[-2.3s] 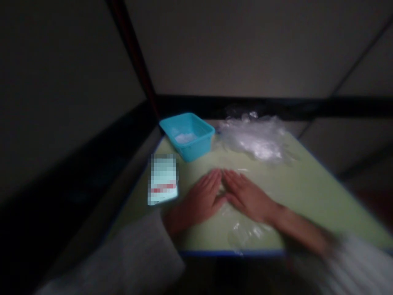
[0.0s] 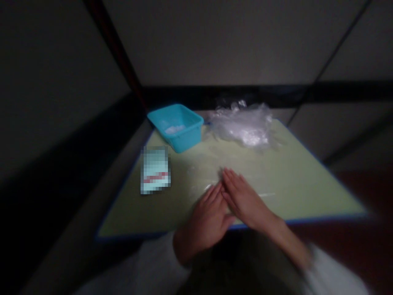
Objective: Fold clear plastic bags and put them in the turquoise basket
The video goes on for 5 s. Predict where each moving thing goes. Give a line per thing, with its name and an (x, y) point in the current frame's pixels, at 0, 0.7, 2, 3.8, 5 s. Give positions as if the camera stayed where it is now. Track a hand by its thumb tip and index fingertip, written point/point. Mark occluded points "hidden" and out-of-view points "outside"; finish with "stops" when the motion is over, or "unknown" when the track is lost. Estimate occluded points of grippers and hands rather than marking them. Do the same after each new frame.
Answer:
clear plastic bag: (224, 185) (231, 186) (232, 186) (242, 176) (225, 182)
left hand: (234, 218)/(233, 193) (235, 219)/(233, 190) (202, 171)/(209, 161) (198, 152)/(224, 176) (196, 159)/(199, 157)
right hand: (224, 194)/(221, 173) (261, 196)/(260, 172) (248, 223)/(249, 226) (240, 138)/(242, 140) (233, 156)/(226, 147)

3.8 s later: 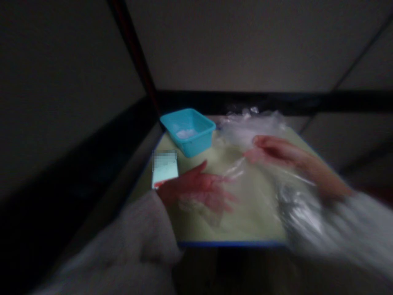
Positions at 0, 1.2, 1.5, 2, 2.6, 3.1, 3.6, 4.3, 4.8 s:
clear plastic bag: (255, 187) (235, 190) (234, 190) (233, 191) (233, 192) stops
left hand: (210, 158)/(235, 186) (206, 165)/(208, 163) (208, 168)/(211, 166) (210, 172)/(214, 170) (218, 189)/(220, 175) (208, 173)/(210, 157) (198, 172)/(205, 159) (215, 179)/(219, 164) (215, 181)/(218, 168)
right hand: (253, 146)/(256, 148) (244, 164)/(236, 153) (242, 166)/(235, 155) (240, 165)/(237, 155) (234, 173)/(232, 160) (233, 176)/(230, 154) (243, 162)/(237, 157) unknown

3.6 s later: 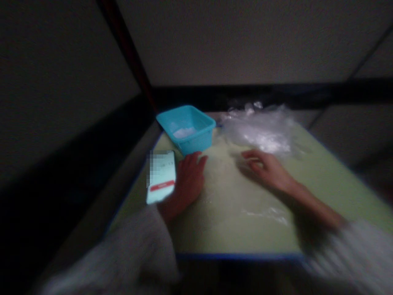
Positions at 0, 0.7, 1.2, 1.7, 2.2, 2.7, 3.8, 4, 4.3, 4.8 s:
left hand: (199, 173)/(207, 160) (218, 181)/(221, 165) (218, 183)/(220, 169) (218, 183)/(222, 167) (223, 191)/(228, 175) (222, 191)/(228, 175) (223, 193)/(229, 175) (223, 193)/(228, 177) (223, 192)/(228, 176) (221, 186)/(224, 168)

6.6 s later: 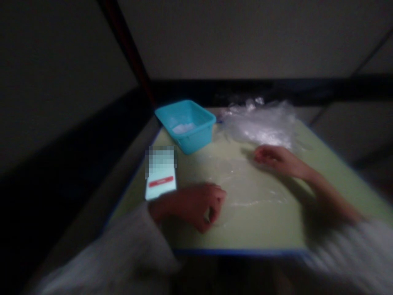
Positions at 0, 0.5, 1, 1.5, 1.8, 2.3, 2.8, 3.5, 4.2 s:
clear plastic bag: (239, 183) (238, 180) (234, 180) (233, 181) (233, 180) (233, 181) (237, 182) (237, 188) (239, 197)
left hand: (209, 229)/(209, 224) (219, 191)/(219, 193) (221, 181)/(219, 170) (217, 180)/(220, 171) (228, 190)/(227, 189) (217, 178)/(217, 177) (213, 182)/(215, 183) (205, 168)/(210, 162) (199, 161)/(205, 154)
right hand: (259, 161)/(257, 160) (252, 170)/(250, 170) (237, 206)/(231, 191) (235, 198)/(237, 194) (233, 205)/(234, 204) (247, 209)/(251, 206) (265, 182)/(270, 189) (263, 225)/(267, 224) (242, 166)/(236, 161)

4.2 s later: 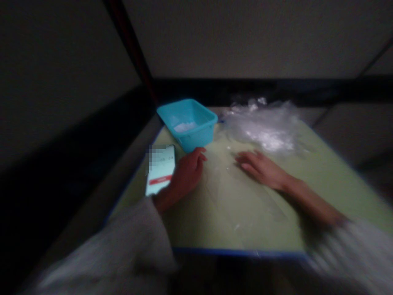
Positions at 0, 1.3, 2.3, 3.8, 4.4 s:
clear plastic bag: (239, 197) (239, 194) (238, 194) (232, 194) (237, 195)
left hand: (200, 160)/(206, 154) (214, 177)/(215, 162) (210, 185)/(209, 166) (212, 173)/(217, 156) (217, 183)/(226, 165)
right hand: (242, 166)/(237, 161) (243, 166)/(239, 151) (244, 166)/(239, 151) (238, 168)/(235, 153) (238, 180)/(230, 159)

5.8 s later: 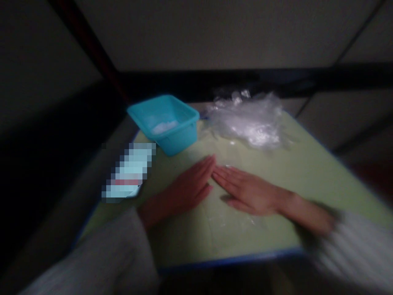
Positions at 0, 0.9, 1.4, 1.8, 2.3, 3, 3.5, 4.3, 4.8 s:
left hand: (211, 187)/(217, 165) (209, 192)/(217, 171) (210, 191)/(217, 169) (211, 191)/(218, 169) (201, 177)/(202, 158) (198, 170)/(201, 150) (205, 164)/(220, 168) (208, 166)/(218, 170) (208, 167)/(217, 171)
right hand: (226, 208)/(211, 177) (236, 200)/(216, 178) (233, 189)/(222, 165) (233, 189)/(222, 164) (235, 184)/(224, 161) (250, 154)/(233, 157) (246, 153)/(231, 162) (240, 154)/(227, 164) (238, 158)/(227, 169)

